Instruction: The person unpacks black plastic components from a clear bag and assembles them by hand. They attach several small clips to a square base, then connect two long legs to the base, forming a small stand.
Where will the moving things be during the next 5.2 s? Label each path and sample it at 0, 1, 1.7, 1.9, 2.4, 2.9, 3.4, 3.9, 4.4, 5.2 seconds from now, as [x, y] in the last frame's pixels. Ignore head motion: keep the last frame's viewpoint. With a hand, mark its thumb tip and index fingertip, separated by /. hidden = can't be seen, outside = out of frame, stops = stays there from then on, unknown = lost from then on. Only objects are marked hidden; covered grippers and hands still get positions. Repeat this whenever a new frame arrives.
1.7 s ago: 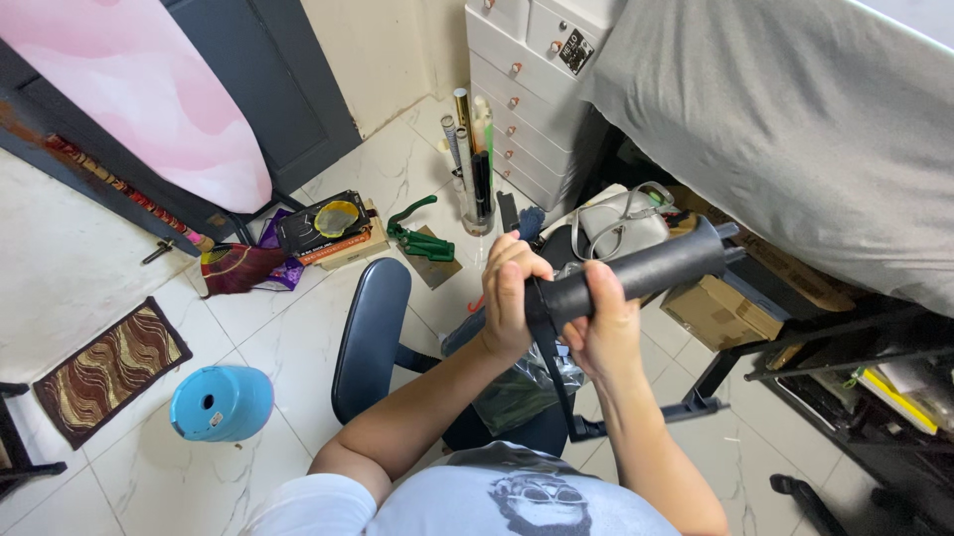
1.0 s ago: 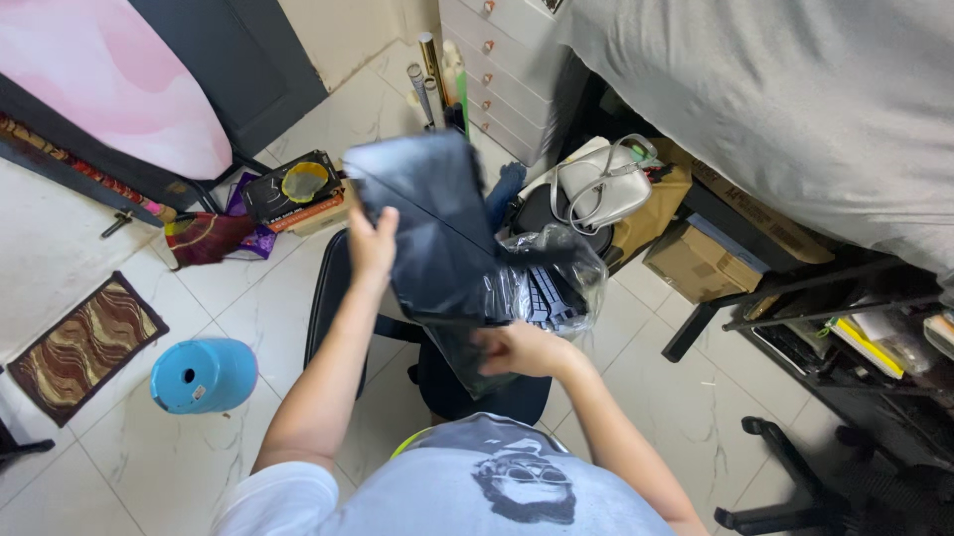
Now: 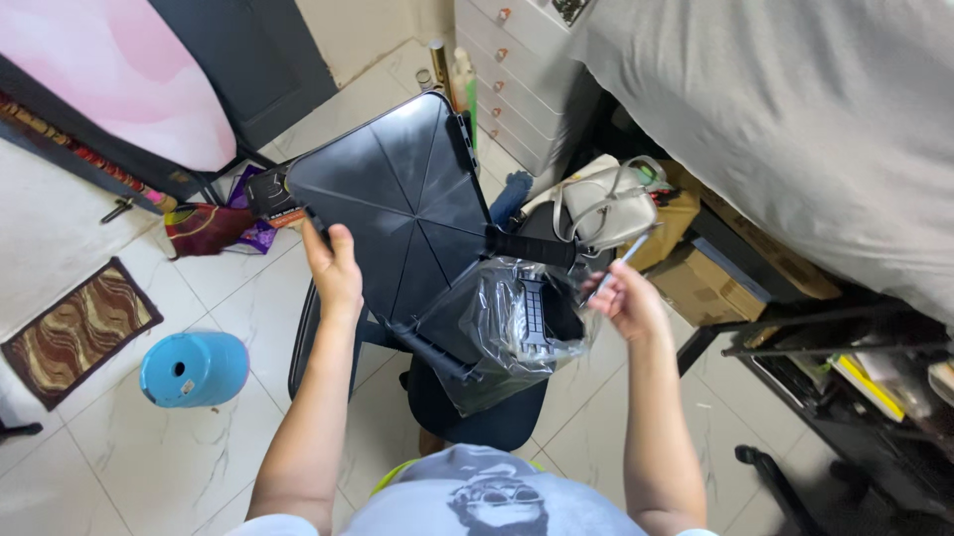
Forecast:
black square plastic base: [402, 216] [501, 247] [521, 256] [526, 265] [518, 265] [514, 282] [511, 291] [514, 283] [507, 311] [536, 333]
long black plastic leg: [617, 268] [681, 187] [622, 249] [613, 256] [612, 269] [604, 259] [590, 263] [564, 274] [614, 272] [528, 199]
left hand: [339, 224]/[323, 202] [438, 234]/[429, 171] [479, 272]/[475, 190] [485, 281]/[480, 198] [472, 284]/[479, 199] [484, 291]/[488, 199] [483, 290]/[483, 199] [475, 283]/[464, 206] [518, 310]/[492, 220] [464, 337]/[468, 257]
right hand: [621, 264]/[617, 281] [650, 210]/[646, 177] [561, 242]/[591, 217] [541, 246]/[577, 221] [537, 280]/[550, 248] [535, 257]/[546, 222] [522, 259]/[533, 230] [492, 258]/[500, 241] [523, 257]/[528, 244] [686, 298]/[685, 289]

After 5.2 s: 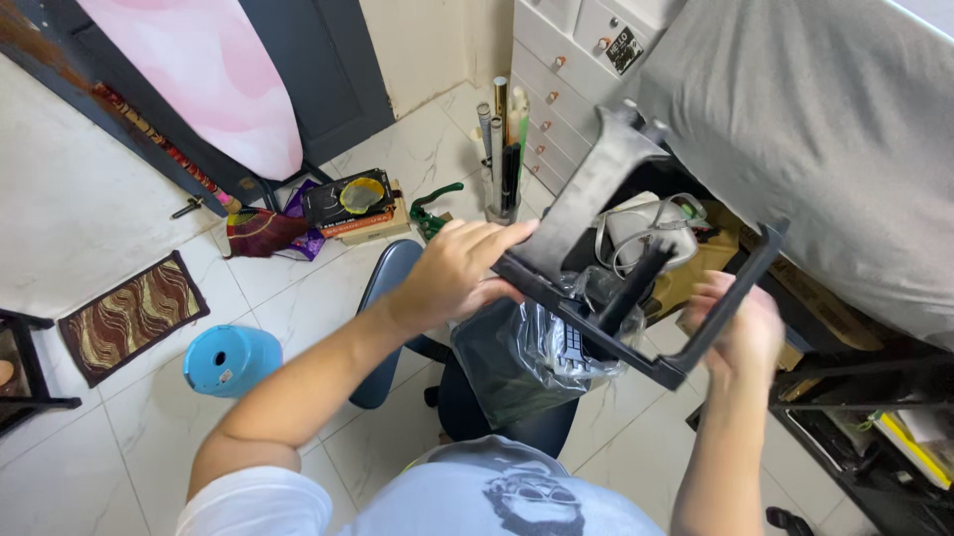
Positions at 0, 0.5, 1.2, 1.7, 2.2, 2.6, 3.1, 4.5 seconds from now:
black square plastic base: [584, 316] [578, 285] [579, 267] [569, 269] [563, 255] [568, 264] [566, 286] [562, 297]
long black plastic leg: [584, 194] [574, 190] [566, 174] [562, 188] [563, 185] [557, 191] [580, 211] [566, 226]
left hand: [523, 308]/[536, 231] [537, 295]/[532, 237] [539, 276]/[524, 233] [531, 279]/[520, 237] [527, 272]/[519, 247] [524, 271]/[516, 247] [522, 274]/[532, 244] [516, 306]/[525, 265]
right hand: [725, 297]/[724, 290] [552, 298]/[576, 254] [557, 278]/[571, 240] [546, 282]/[562, 246] [549, 278]/[568, 249] [544, 280]/[563, 253] [558, 297]/[579, 265] [550, 320]/[569, 299]

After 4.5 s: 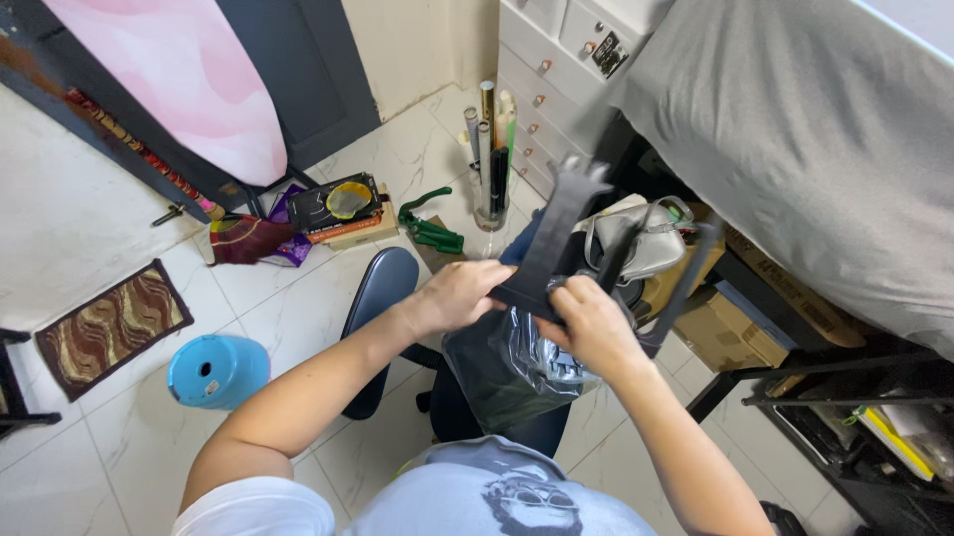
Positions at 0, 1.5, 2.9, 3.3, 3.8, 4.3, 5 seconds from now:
black square plastic base: [552, 301] [521, 315] [506, 253] [510, 282] [532, 285] [531, 311] [546, 331]
long black plastic leg: [555, 231] [620, 344] [448, 185] [432, 174] [500, 209] hidden hidden
left hand: [505, 310]/[514, 270] [531, 280]/[537, 230] [449, 250]/[428, 200] [437, 256]/[440, 232] [421, 262]/[417, 251] [572, 324]/[577, 270] [515, 263]/[514, 234]
right hand: [539, 324]/[558, 303] [549, 323]/[561, 318] [631, 322]/[649, 297] [607, 347]/[608, 295] [627, 296]/[613, 278] [616, 277]/[595, 275] [613, 277]/[600, 260]

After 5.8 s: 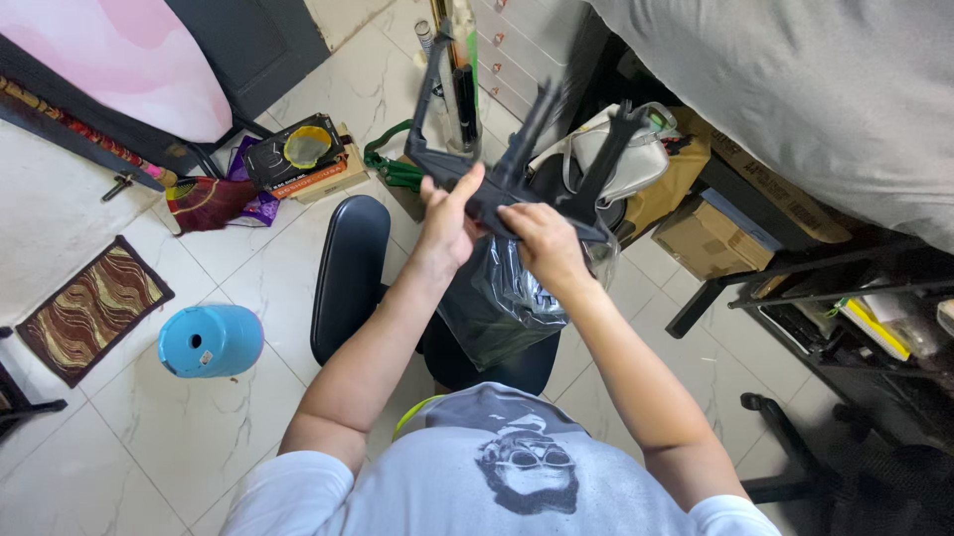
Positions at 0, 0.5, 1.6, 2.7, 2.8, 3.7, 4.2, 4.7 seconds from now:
black square plastic base: [499, 201] [437, 187] [492, 158] [449, 143] [449, 129] [490, 238] stops
long black plastic leg: [432, 86] [328, 95] [382, 30] outside outside [389, 140] [375, 120] [369, 124]
long black plastic leg: hidden [545, 282] [547, 166] [556, 204] [566, 201] [549, 155] [542, 141] [542, 150]
left hand: [469, 181]/[446, 176] [413, 213]/[419, 200] [409, 202]/[473, 192] [418, 197]/[434, 168] [418, 195]/[434, 159] [494, 262]/[503, 211] [494, 249]/[498, 196] [484, 254]/[494, 214]
right hand: [522, 238]/[503, 206] [560, 270]/[574, 265] [499, 208]/[513, 183] [485, 230]/[500, 207] [488, 229]/[505, 208] [528, 214]/[531, 200] [538, 263]/[555, 219] [540, 272]/[558, 233]

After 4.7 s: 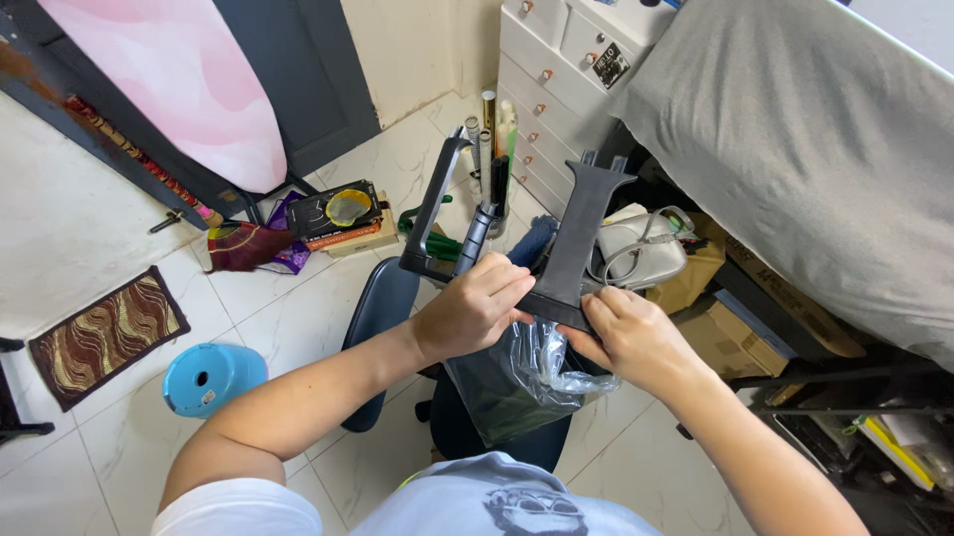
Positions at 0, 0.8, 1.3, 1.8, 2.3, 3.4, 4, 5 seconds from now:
black square plastic base: [522, 298] [531, 306] [538, 285] [541, 291] [565, 246] [579, 246] [573, 221] [576, 204]
long black plastic leg: [434, 197] [459, 211] [447, 182] [438, 184] [458, 161] hidden hidden hidden
long black plastic leg: [578, 234] [584, 253] [556, 249] [529, 275] [497, 294] hidden hidden hidden
left hand: [518, 317]/[532, 282] [525, 322]/[536, 289] [517, 310]/[517, 285] [493, 314]/[499, 301] [509, 354]/[497, 286] [444, 248]/[477, 263] [501, 286]/[498, 271] [479, 242]/[464, 233]
right hand: [566, 340]/[585, 306] [554, 341]/[584, 322] [563, 344]/[596, 312] [600, 333]/[597, 304] [595, 324]/[597, 295] [638, 267]/[644, 257] [617, 282]/[609, 274] [610, 260]/[622, 238]

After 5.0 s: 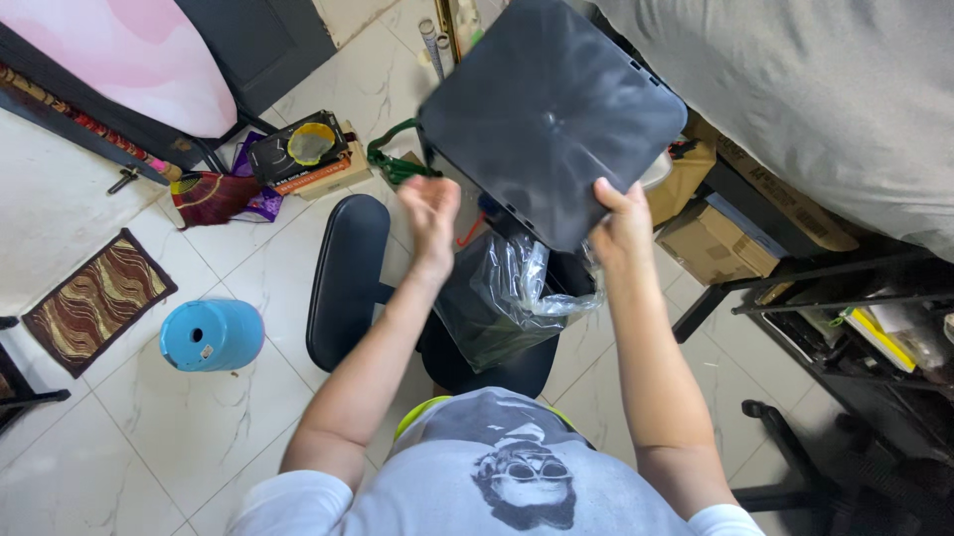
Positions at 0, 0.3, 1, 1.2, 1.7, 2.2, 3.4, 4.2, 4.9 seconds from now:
black square plastic base: [552, 122] [508, 144] [489, 176] [498, 175] [508, 172] [477, 192] [463, 224] [456, 238] [552, 270]
short black plastic clip leg: hidden hidden hidden hidden hidden hidden hidden [616, 278] [644, 215]
left hand: [446, 180]/[429, 171] [458, 197]/[454, 182] [433, 215]/[434, 200] [440, 212]/[442, 197] [439, 207]/[444, 195] [425, 224]/[427, 211] [412, 258]/[415, 246] [402, 262]/[397, 250] [493, 278]/[491, 259]
right hand: [594, 185]/[607, 157] [576, 234]/[568, 221] [531, 313]/[538, 305] [527, 318]/[525, 307] [538, 317]/[561, 294] [536, 321]/[569, 280] [513, 351]/[512, 344] [637, 283]/[637, 266] [656, 280]/[679, 252]

